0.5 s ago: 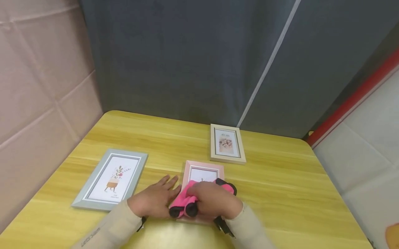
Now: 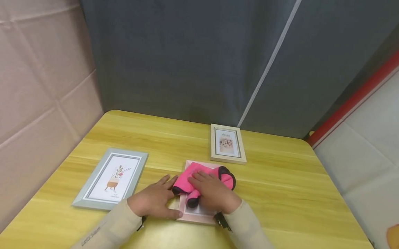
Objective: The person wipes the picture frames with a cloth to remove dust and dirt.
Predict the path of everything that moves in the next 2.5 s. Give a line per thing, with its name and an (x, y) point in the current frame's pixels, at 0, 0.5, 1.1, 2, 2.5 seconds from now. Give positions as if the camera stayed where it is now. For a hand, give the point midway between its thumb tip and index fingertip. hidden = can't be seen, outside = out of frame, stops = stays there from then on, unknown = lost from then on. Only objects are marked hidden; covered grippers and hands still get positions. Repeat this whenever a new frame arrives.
pink cloth with black trim: (203, 182) (205, 199) (203, 205) (204, 209) (205, 205)
left hand: (179, 208) (177, 190) (182, 188) stops
right hand: (194, 189) (196, 208) (193, 218) (194, 223) (198, 216)

